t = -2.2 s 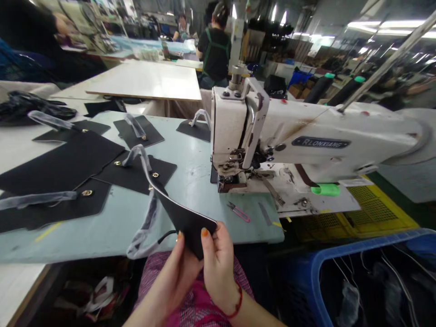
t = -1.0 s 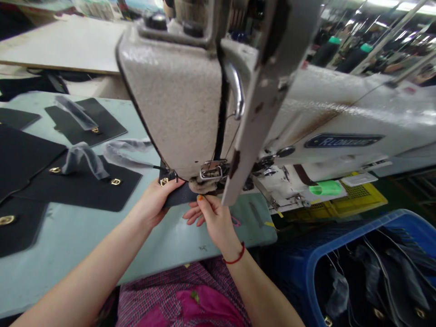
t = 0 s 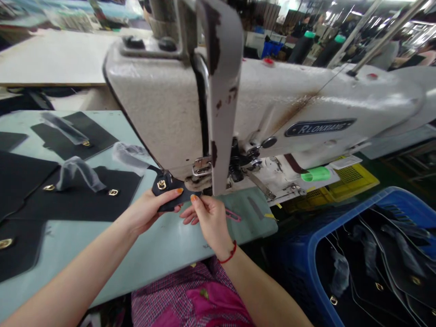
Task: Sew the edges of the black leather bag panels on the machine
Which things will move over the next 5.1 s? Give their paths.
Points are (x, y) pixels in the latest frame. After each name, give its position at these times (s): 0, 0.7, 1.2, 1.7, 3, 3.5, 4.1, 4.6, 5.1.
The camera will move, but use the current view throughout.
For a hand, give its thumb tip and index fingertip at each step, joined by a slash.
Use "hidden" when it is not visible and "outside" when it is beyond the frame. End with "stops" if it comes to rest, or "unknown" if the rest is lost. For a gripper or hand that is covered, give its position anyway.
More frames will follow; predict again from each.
black leather bag panel with wrapped handle: (170, 186) (167, 184) (160, 174) (155, 188) (163, 187) (164, 188) (169, 195) stops
pink thread snips: (232, 214) (232, 214) (232, 214) (232, 214) (237, 203) (220, 188) (220, 188) (216, 190) (214, 189)
left hand: (182, 191)/(181, 192) (180, 189)/(178, 192) (181, 192)/(181, 197) (184, 200)/(187, 201) (181, 193)/(180, 190) (179, 191)/(182, 193) stops
right hand: (193, 193)/(185, 213) (190, 189)/(180, 209) (192, 191)/(187, 212) (194, 192)/(197, 214) (236, 209)/(235, 200) (217, 192)/(215, 183) (216, 191)/(214, 183) (213, 192)/(212, 186) (211, 192)/(210, 184)

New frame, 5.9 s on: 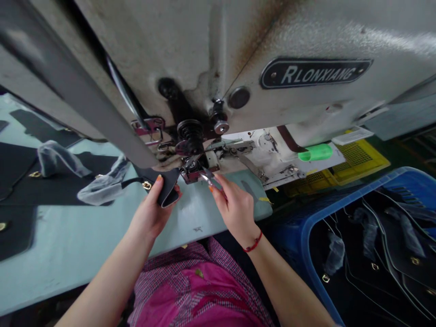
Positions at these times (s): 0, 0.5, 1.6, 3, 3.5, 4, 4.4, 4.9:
black leather bag panel with wrapped handle: (153, 176) (140, 171) (123, 182) (135, 201) (119, 202) stops
pink thread snips: (213, 181) (225, 195) (225, 195) (225, 195) (221, 192) (229, 190) (173, 182) (226, 198)
black leather bag panel with wrapped handle: hidden hidden hidden hidden (163, 134) (172, 122) outside (60, 105)
left hand: (163, 178)/(170, 179) (164, 181)/(162, 179) (167, 186)/(165, 183) unknown
right hand: (212, 190)/(211, 178) (192, 188)/(186, 194) (175, 178)/(182, 195) (184, 182)/(189, 197) (218, 191)/(218, 187) (234, 194)/(233, 192) (179, 187)/(184, 184) (226, 202)/(227, 198)

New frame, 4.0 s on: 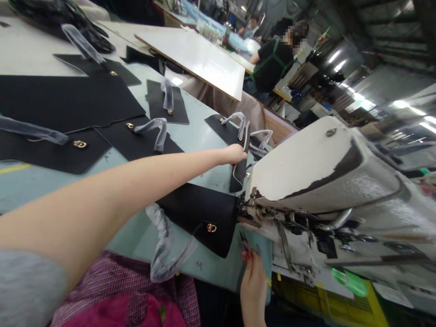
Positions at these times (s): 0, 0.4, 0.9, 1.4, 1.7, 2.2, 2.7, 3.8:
black leather bag panel with wrapped handle: (194, 212) (194, 212) (194, 212) (196, 207) (191, 199) (176, 208) (175, 201) (185, 202)
pink thread snips: (245, 248) (233, 220) (246, 258) (257, 274) stops
black leather bag panel with wrapped handle: (240, 162) (194, 100) (214, 127) (236, 155) stops
left hand: (253, 154)/(250, 157) (220, 133)/(220, 132) unknown
right hand: (250, 257)/(245, 251) (230, 226)/(229, 222) (243, 262)/(241, 256) (230, 229)/(222, 239) (230, 231)/(222, 248) (232, 231)/(230, 252) (233, 222)/(230, 241) (232, 244)/(220, 256)

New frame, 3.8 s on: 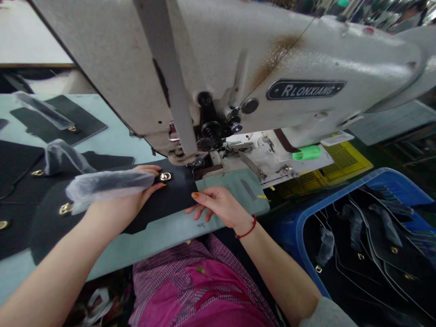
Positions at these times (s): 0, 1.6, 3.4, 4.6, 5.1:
black leather bag panel with wrapped handle: (116, 195) (107, 193) (117, 190) (149, 214) (153, 216)
left hand: (163, 185)/(159, 171) (158, 164)/(157, 166) (186, 173)/(178, 190) (186, 170)/(192, 180) (152, 156)/(154, 154)
right hand: (192, 194)/(194, 209) (190, 185)/(196, 203) (201, 193)/(198, 207) (204, 205)/(203, 215) (182, 176)/(174, 185)

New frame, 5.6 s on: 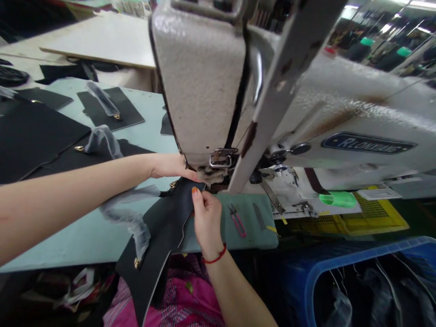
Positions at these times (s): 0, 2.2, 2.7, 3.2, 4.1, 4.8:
black leather bag panel with wrapped handle: (162, 232) (169, 233) (170, 235) (195, 246) (193, 255) (194, 257)
right hand: (196, 190)/(198, 209) (205, 215)/(210, 216) (203, 214)/(207, 218) (206, 225)/(205, 229) (209, 228)/(206, 242) (209, 225)/(206, 238)

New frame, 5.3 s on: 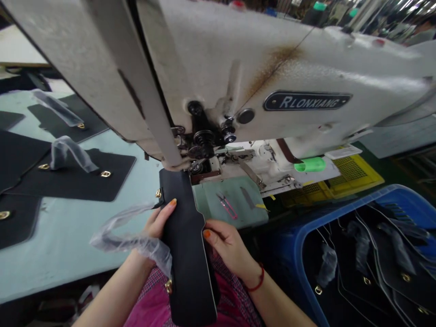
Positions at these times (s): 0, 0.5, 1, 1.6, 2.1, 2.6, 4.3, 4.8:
black leather bag panel with wrapped handle: (187, 245) (186, 244) (188, 242) (185, 237) (183, 238) (180, 244) (179, 219) (176, 203)
left hand: (178, 201)/(183, 206) (178, 201)/(183, 206) (179, 201)/(183, 206) (177, 202)/(177, 203) (176, 202)/(177, 203) (173, 194)/(179, 204) (171, 169)/(173, 175) (172, 155)/(171, 155)
right hand: (205, 231)/(193, 230) (204, 238)/(194, 242) (205, 242)/(191, 238) (202, 228)/(208, 245) (198, 227)/(208, 246) (194, 228)/(205, 244) (190, 193)/(199, 209) (187, 184)/(195, 198)

